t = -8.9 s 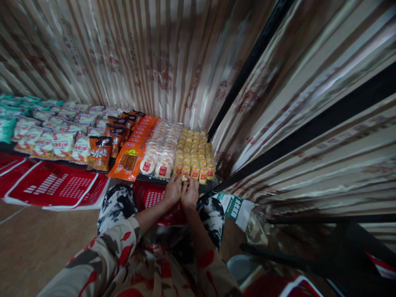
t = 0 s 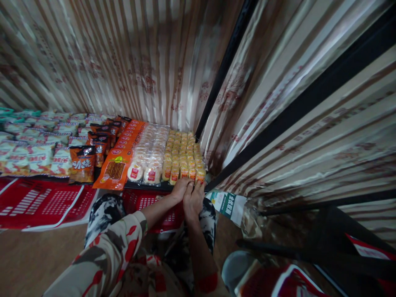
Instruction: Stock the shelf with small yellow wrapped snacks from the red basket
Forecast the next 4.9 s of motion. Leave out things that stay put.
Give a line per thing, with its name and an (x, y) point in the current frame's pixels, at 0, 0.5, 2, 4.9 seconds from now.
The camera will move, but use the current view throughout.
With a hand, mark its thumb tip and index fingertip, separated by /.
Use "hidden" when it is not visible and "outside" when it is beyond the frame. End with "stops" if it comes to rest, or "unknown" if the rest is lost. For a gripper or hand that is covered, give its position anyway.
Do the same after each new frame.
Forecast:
left hand: (192, 185)/(197, 187) (191, 181)/(199, 176) (197, 184)/(203, 178) (161, 198)/(163, 200)

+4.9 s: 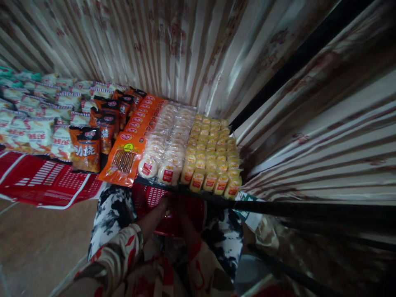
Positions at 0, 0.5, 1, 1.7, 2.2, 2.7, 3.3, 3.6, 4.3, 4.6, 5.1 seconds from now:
small yellow wrapped snack: hidden hidden hidden (169, 202) (169, 201) (172, 201) (178, 205) (183, 206) (192, 196) (204, 188) (205, 186)
left hand: (174, 194)/(176, 195) (173, 195)/(174, 195) (171, 200)/(173, 201) (166, 201)/(169, 204) (166, 199)/(168, 204) unknown

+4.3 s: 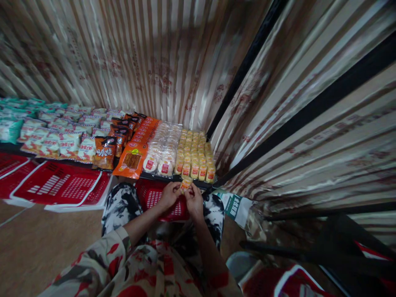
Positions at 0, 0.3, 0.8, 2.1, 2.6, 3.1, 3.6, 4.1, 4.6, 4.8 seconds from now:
small yellow wrapped snack: (185, 185) (193, 178) (194, 177) (193, 175) (194, 174) (194, 169) stops
left hand: (182, 190)/(184, 186) (189, 185)/(190, 181) (191, 183)/(191, 179) (191, 181)/(191, 175) (192, 183)/(193, 181) (192, 183)/(193, 182) (193, 180)/(193, 181) stops
right hand: (186, 189)/(188, 183) (194, 183)/(196, 177) (197, 181)/(198, 176) (197, 180)/(197, 175) (198, 180)/(198, 176) (206, 168)/(213, 162) (206, 166)/(214, 161) (206, 167)/(213, 161) (203, 171)/(212, 166) (203, 169)/(213, 165)

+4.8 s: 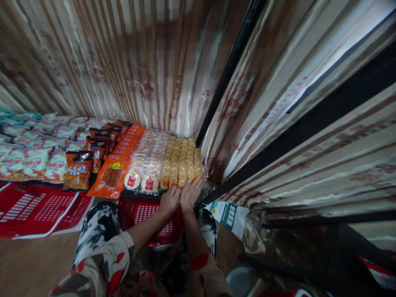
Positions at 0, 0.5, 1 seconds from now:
small yellow wrapped snack: (182, 181) (182, 181) (188, 187)
right hand: (191, 182)/(201, 177) (189, 189)/(197, 180) (188, 195)/(191, 188)

